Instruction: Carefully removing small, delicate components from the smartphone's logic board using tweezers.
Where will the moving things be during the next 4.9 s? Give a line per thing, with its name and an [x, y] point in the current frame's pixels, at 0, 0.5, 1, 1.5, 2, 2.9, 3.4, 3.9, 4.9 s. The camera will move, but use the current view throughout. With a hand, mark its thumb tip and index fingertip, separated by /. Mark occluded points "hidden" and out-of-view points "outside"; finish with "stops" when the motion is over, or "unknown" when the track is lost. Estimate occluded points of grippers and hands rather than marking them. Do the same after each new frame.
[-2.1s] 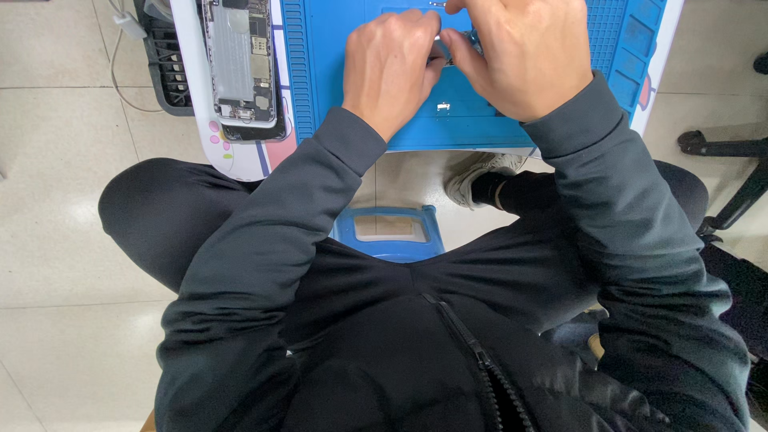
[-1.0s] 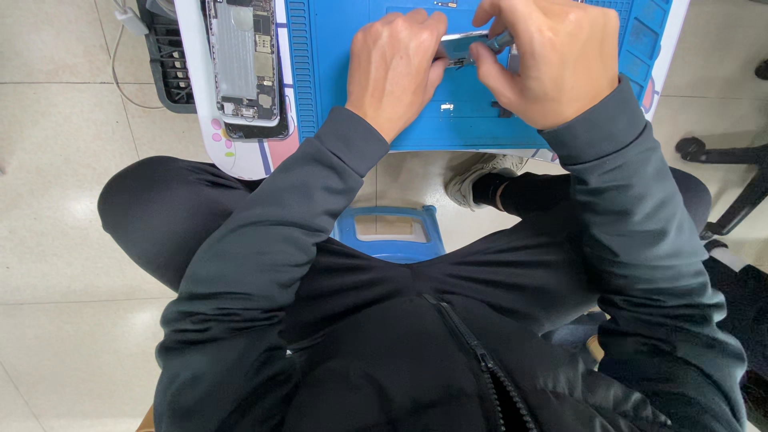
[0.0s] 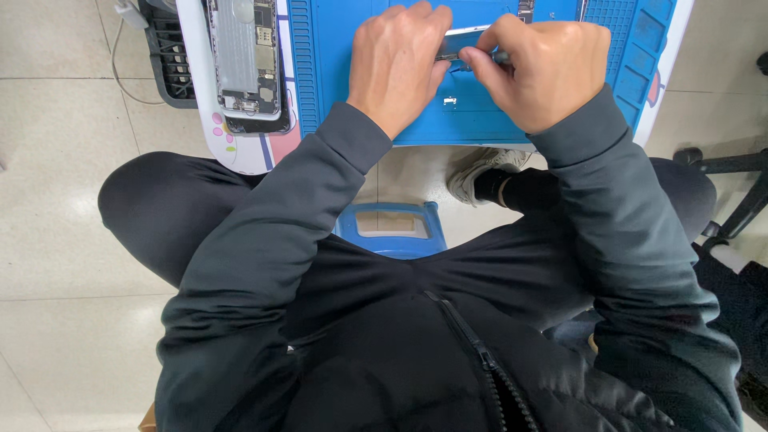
blue precision screwdriver: [498, 58] [497, 60] [498, 60] [561, 42] [751, 18] [653, 27] hidden hidden [649, 37]
curved metal tweezers: [582, 10] [582, 10] [582, 10] [582, 10] [582, 10] [582, 10] [593, 27] [605, 44] [510, 75]
left hand: [447, 58]/[432, 43] [452, 59]/[434, 45] [450, 60]/[432, 45] [441, 59]/[429, 50] [454, 60]/[432, 43] [449, 55]/[434, 43] [436, 47]/[431, 50] stops
right hand: [466, 45]/[487, 51] [464, 45]/[488, 53] [463, 48]/[487, 52] [546, 23]/[562, 36] outside/[728, 4] [647, 26]/[662, 54] outside/[600, 8] [633, 18]/[600, 16] [482, 78]/[486, 68]

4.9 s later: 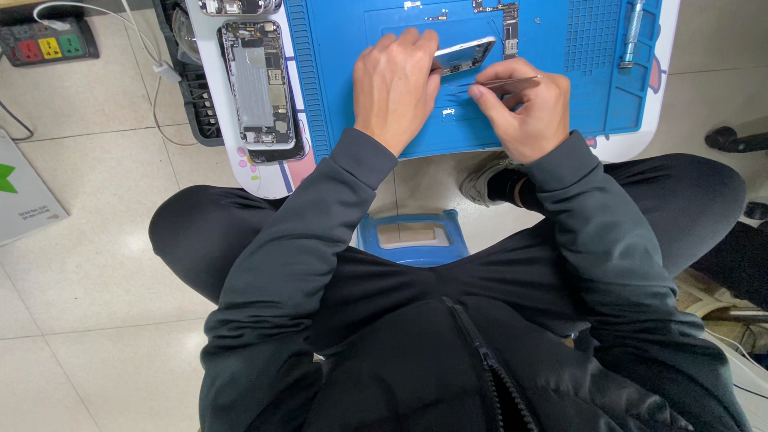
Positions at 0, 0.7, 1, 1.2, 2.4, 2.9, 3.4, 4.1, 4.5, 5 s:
curved metal tweezers: [499, 83] [491, 83] [490, 83] [489, 83] outside outside outside outside outside outside
right hand: [474, 88]/[477, 79] [468, 83]/[473, 83] [467, 83]/[472, 82] [467, 83]/[471, 80] outside outside outside outside [558, 2]/outside [560, 9]/outside

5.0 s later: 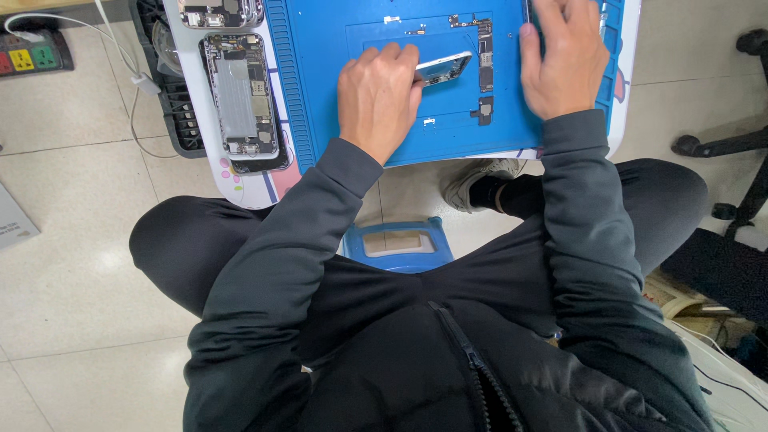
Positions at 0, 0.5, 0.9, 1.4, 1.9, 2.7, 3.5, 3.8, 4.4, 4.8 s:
blue precision screwdriver: [604, 19] [601, 24] [625, 31] [499, 40] [462, 33] [459, 40] [459, 40] [466, 34] hidden hidden
right hand: [529, 25]/outside [592, 37]/[606, 44] [624, 42]/[637, 38] [496, 44]/[497, 45] [453, 52]/[459, 53] [451, 53]/[458, 54] [450, 53]/[458, 53] [450, 53]/[459, 54] [438, 43]/[450, 48] [461, 46]/[445, 31]

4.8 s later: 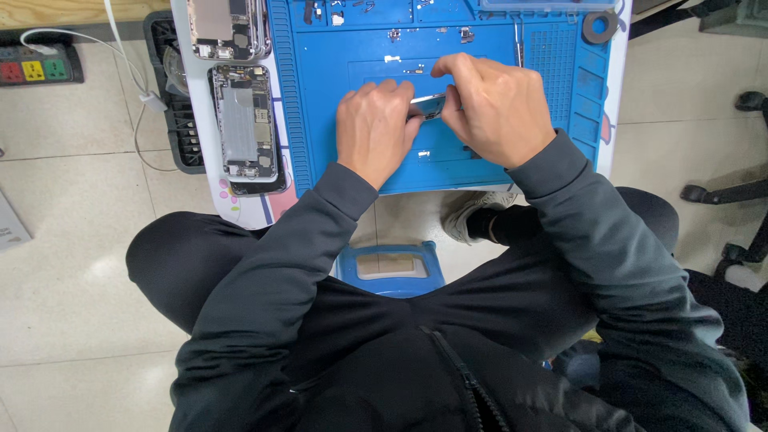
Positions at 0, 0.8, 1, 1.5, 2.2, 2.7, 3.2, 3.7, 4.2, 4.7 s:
blue precision screwdriver: hidden hidden hidden hidden [455, 97] [459, 98] [462, 100] [469, 100] [481, 114] [477, 122]
right hand: [459, 85]/[444, 72] [442, 81]/[435, 72] [440, 83]/[445, 71] [453, 81]/[442, 72] [431, 92]/[442, 79] [454, 94]/[447, 86] [455, 95]/[454, 93] [459, 98]/[465, 94] [475, 109]/[490, 100] [468, 118]/[479, 114]

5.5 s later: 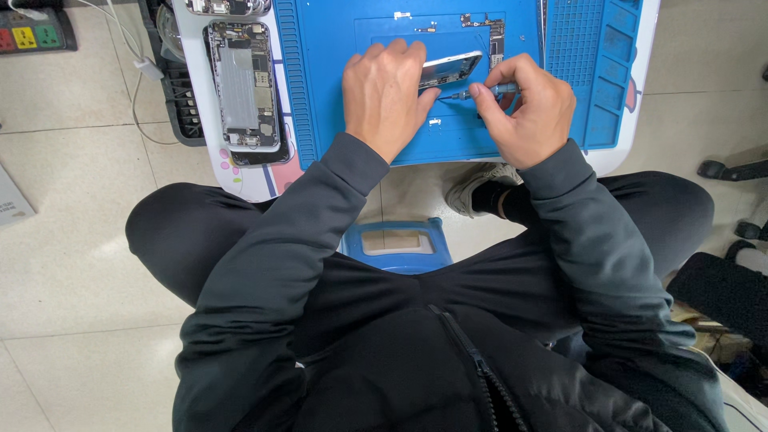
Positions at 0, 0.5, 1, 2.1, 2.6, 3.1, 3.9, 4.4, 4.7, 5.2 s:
blue precision screwdriver: [488, 91] [489, 91] [494, 90] [646, 8] [646, 4] [625, 26] hidden hidden [613, 47] [613, 47]
curved metal tweezers: [544, 25] [544, 25] [544, 25] [544, 25] [544, 25] [544, 25] [559, 5] outside [680, 47] [529, 84]
right hand: [474, 86]/[487, 86] [475, 84]/[489, 90] [478, 84]/[492, 87] outside/[654, 25] [639, 6]/outside [622, 38]/[630, 31] [546, 9]/[560, 11] [627, 3]/[624, 11] [688, 64]/[672, 35] [513, 84]/[505, 82]

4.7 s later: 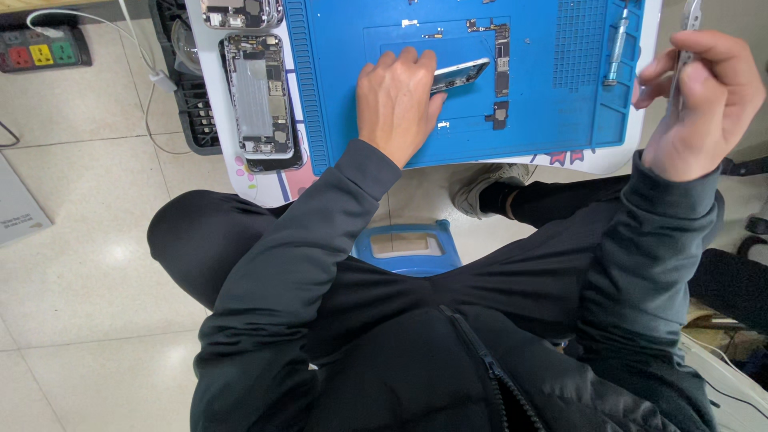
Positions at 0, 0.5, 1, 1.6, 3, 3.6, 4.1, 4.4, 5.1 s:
curved metal tweezers: [685, 54] [530, 92] [500, 98] [488, 98] [489, 99] [488, 100] [665, 17] [638, 10] [622, 6]
right hand: [691, 65]/[675, 37] [520, 88]/[512, 87] [480, 98]/[482, 98] [467, 98]/[467, 99] [468, 100]/[467, 100] [468, 99]/[466, 101] [639, 0]/[621, 6] outside/[603, 6] outside/[593, 1]

